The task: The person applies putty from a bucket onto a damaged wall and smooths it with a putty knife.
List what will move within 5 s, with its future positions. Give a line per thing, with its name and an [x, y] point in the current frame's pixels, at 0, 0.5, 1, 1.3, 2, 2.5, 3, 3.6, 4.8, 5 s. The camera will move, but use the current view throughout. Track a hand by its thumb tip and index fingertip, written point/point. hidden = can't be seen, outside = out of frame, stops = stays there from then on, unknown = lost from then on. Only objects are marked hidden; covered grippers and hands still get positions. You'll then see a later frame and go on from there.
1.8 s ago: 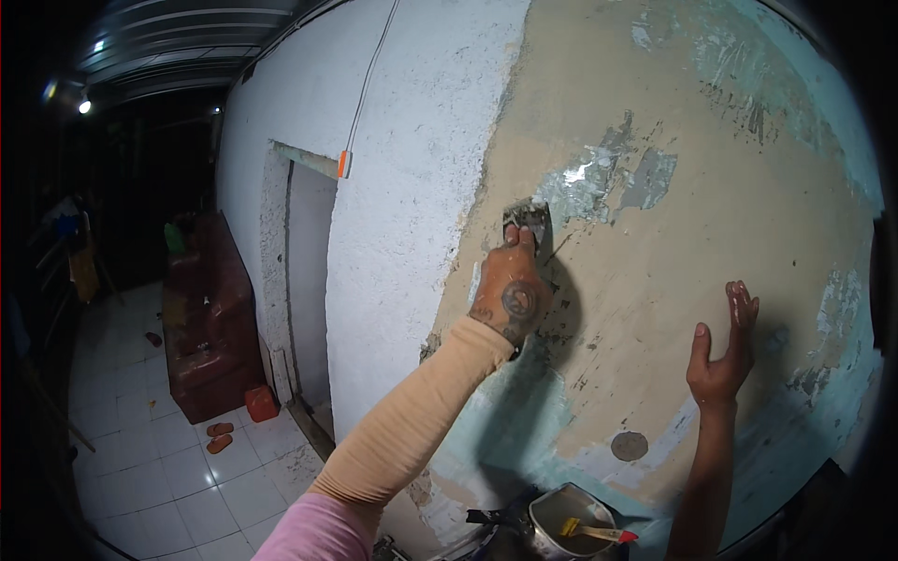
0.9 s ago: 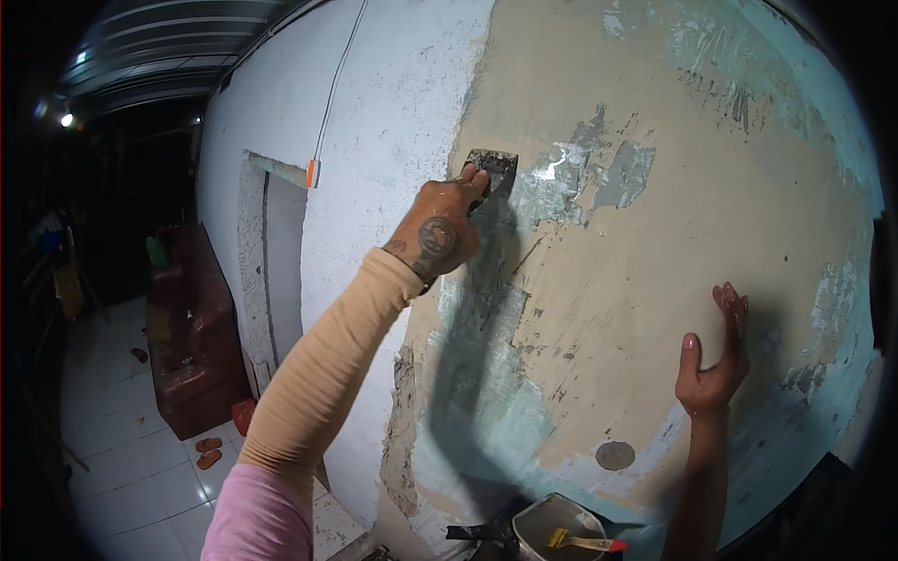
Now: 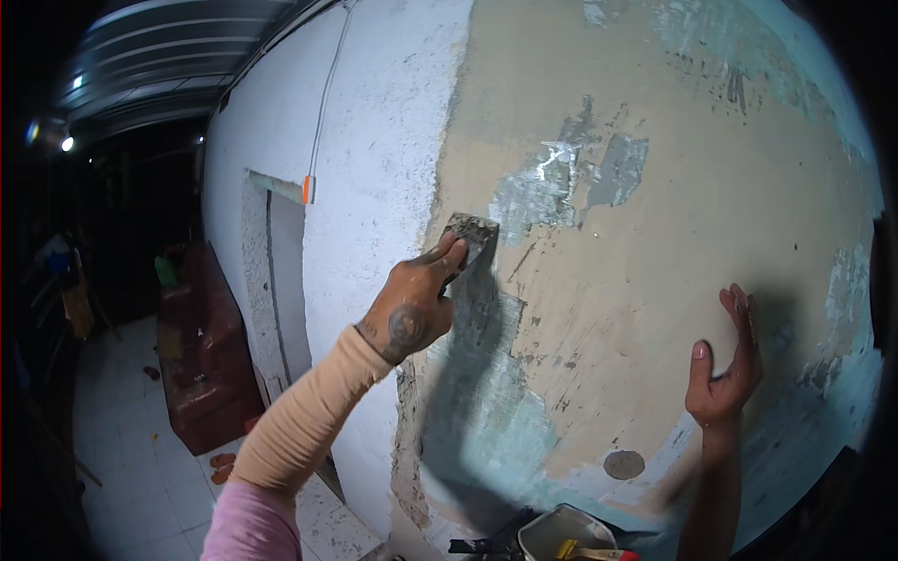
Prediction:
putty knife with black and blue handle: [462, 245] [468, 240] [466, 239] [464, 237] [478, 161] [476, 178] [467, 246] [462, 225] [478, 224] [482, 218]
left hand: [433, 286]/[465, 232] [451, 292]/[469, 235] [436, 280]/[461, 228] [427, 281]/[462, 231] [449, 217]/[476, 164] [449, 239]/[475, 184] [439, 291]/[466, 235] [437, 273]/[466, 218] [451, 264]/[478, 207] [458, 255]/[483, 199]
right hand: [709, 344]/[738, 292] [709, 335]/[738, 285] [705, 334]/[733, 283] [703, 331]/[728, 281] [701, 332]/[726, 285] [699, 337]/[727, 285] [699, 336]/[728, 285] [689, 334]/[715, 281] [692, 338]/[718, 285] [696, 337]/[722, 286]

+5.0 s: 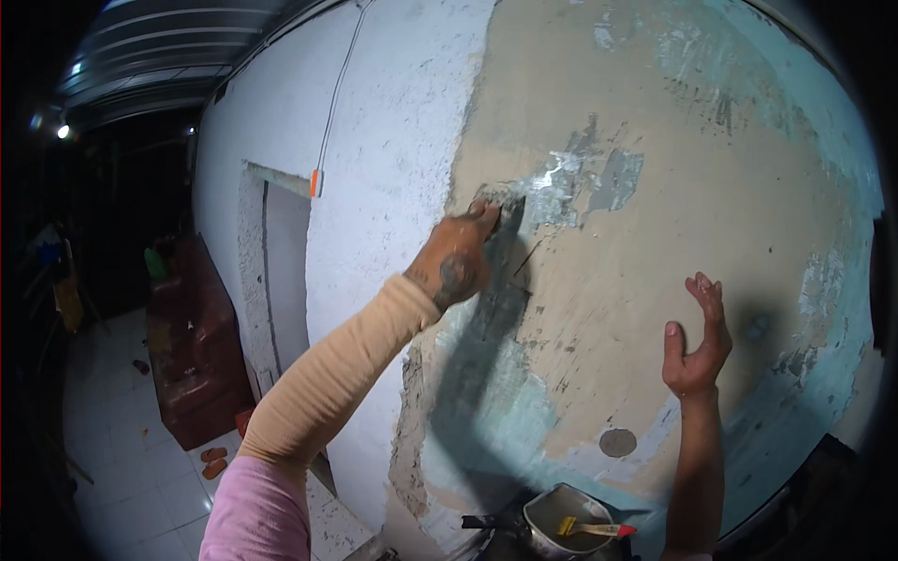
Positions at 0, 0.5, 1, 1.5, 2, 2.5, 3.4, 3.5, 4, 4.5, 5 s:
putty knife with black and blue handle: [488, 219] [492, 218] [487, 212] [482, 198] [498, 142] [498, 174] [472, 324] [478, 317] [491, 315] [499, 276] [492, 307]
left hand: [466, 252]/[489, 201] [468, 250]/[490, 199] [464, 239]/[485, 190] [465, 235]/[480, 184] [463, 180]/[488, 140] [463, 212]/[490, 163] [448, 364]/[476, 322] [453, 353]/[483, 311] [463, 346]/[493, 303] [468, 328]/[500, 284] [473, 328]/[496, 283]

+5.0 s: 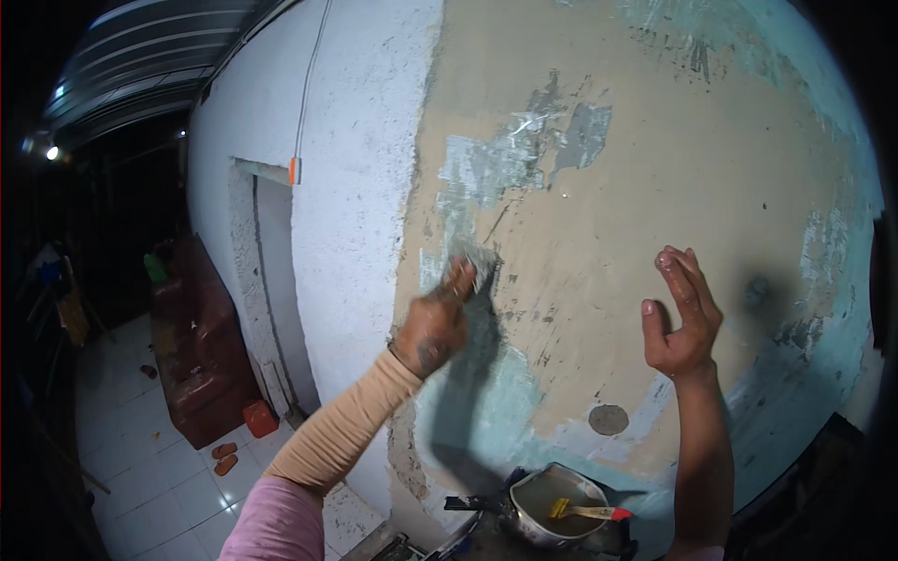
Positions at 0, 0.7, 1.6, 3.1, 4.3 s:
putty knife with black and blue handle: [469, 278] [456, 263] [538, 462] [560, 478] [568, 463]
left hand: [450, 300]/[471, 252] [442, 301]/[464, 251] [514, 477]/[561, 454] [539, 484]/[544, 478] [558, 489]/[562, 449]
right hand: [659, 301]/[663, 257] [653, 300]/[657, 256] [608, 497]/[604, 481] [565, 490]/[572, 486] [558, 490]/[569, 479]

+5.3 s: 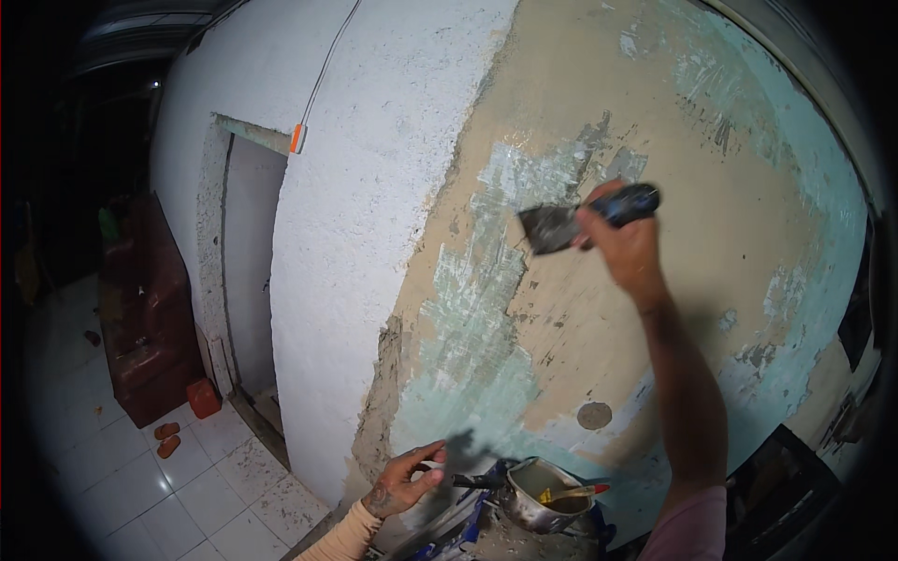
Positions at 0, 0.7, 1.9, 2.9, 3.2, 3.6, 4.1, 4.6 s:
putty knife with black and blue handle: [586, 219] [591, 217] [622, 210] [610, 237] [608, 225] [573, 274] [574, 270] [556, 281]
left hand: [446, 479]/[444, 443] [433, 445]/[434, 436] [428, 449]/[426, 443] [395, 449]/[391, 441] [388, 450]/[386, 442] [388, 445]/[385, 437] [394, 444]/[391, 437] [393, 457]/[390, 452]
right hand: [584, 210]/[589, 205] [587, 206]/[597, 200] [602, 211]/[613, 205] [606, 221]/[617, 216] [601, 229]/[612, 222] [583, 254]/[594, 248] [578, 255]/[589, 249] [572, 262]/[581, 252]

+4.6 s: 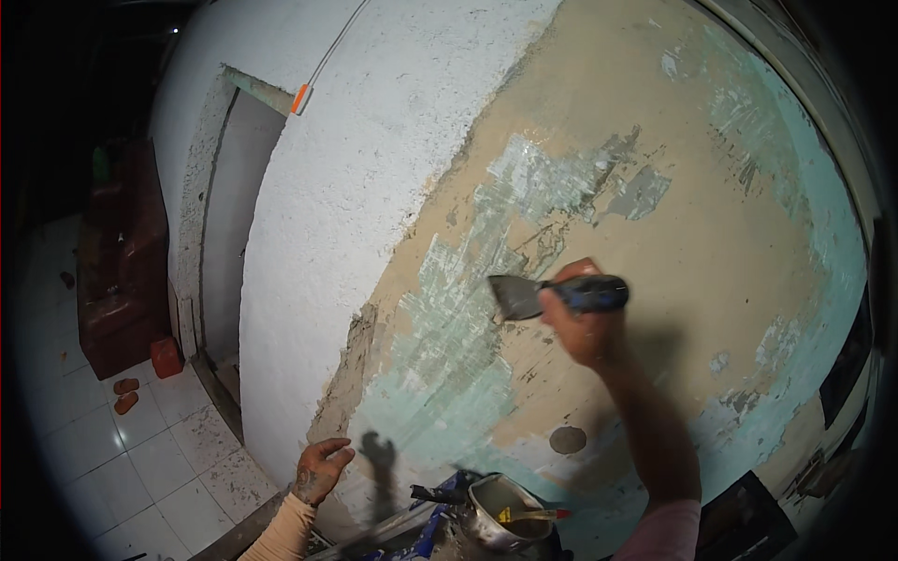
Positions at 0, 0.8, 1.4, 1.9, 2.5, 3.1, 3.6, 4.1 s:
putty knife with black and blue handle: [554, 296] [533, 318] [584, 276] [656, 231] [616, 269] [641, 243] [652, 240] [656, 244]
right hand: [574, 278]/[586, 269] [541, 309]/[551, 303] [554, 282]/[566, 278] [629, 235]/[642, 229] [624, 248]/[637, 238] [620, 246]/[632, 240] [623, 245]/[635, 236] [633, 241]/[647, 235]

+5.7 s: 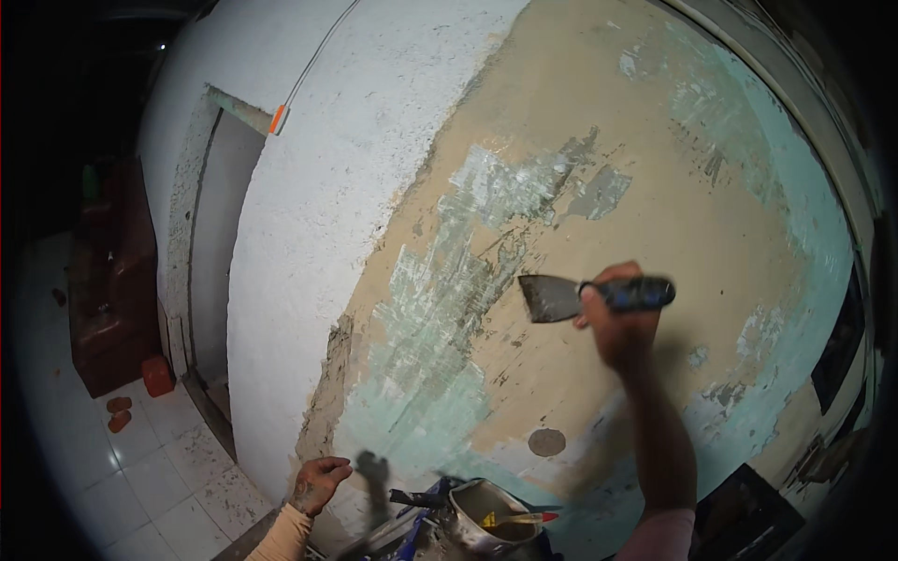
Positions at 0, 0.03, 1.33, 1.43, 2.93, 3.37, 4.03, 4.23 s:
putty knife with black and blue handle: [593, 296] [605, 287] [572, 314] [568, 309] [588, 198] [561, 240] [589, 215] [567, 224]
left hand: [349, 470]/[347, 465] [348, 470]/[346, 465] [334, 471]/[334, 467] [334, 470]/[335, 467] [323, 475]/[324, 472] [315, 472]/[317, 470] [349, 446]/[344, 429] [351, 448]/[348, 434]
right hand: [586, 292]/[598, 285] [592, 288]/[605, 281] [582, 298]/[591, 296] [568, 309]/[578, 306] [583, 195]/[595, 190] [562, 222]/[575, 221] [562, 217]/[570, 217] [548, 221]/[558, 217]

